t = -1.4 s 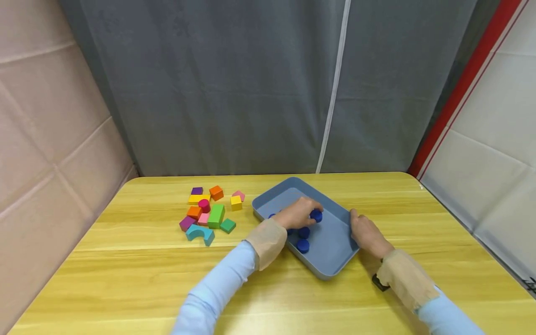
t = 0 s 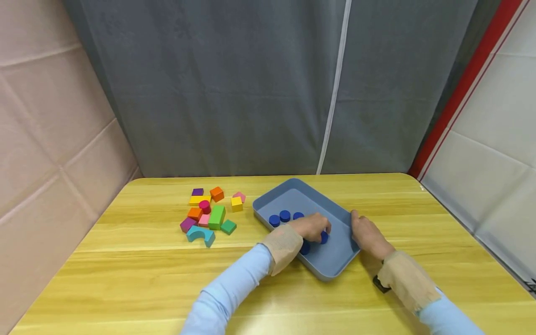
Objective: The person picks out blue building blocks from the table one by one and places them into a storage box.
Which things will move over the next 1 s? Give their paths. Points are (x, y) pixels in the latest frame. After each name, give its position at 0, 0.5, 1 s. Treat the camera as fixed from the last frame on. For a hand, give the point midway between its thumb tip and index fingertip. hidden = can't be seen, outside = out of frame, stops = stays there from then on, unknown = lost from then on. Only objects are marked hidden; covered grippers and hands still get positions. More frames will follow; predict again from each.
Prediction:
left hand: (325, 238) (325, 237) (314, 227)

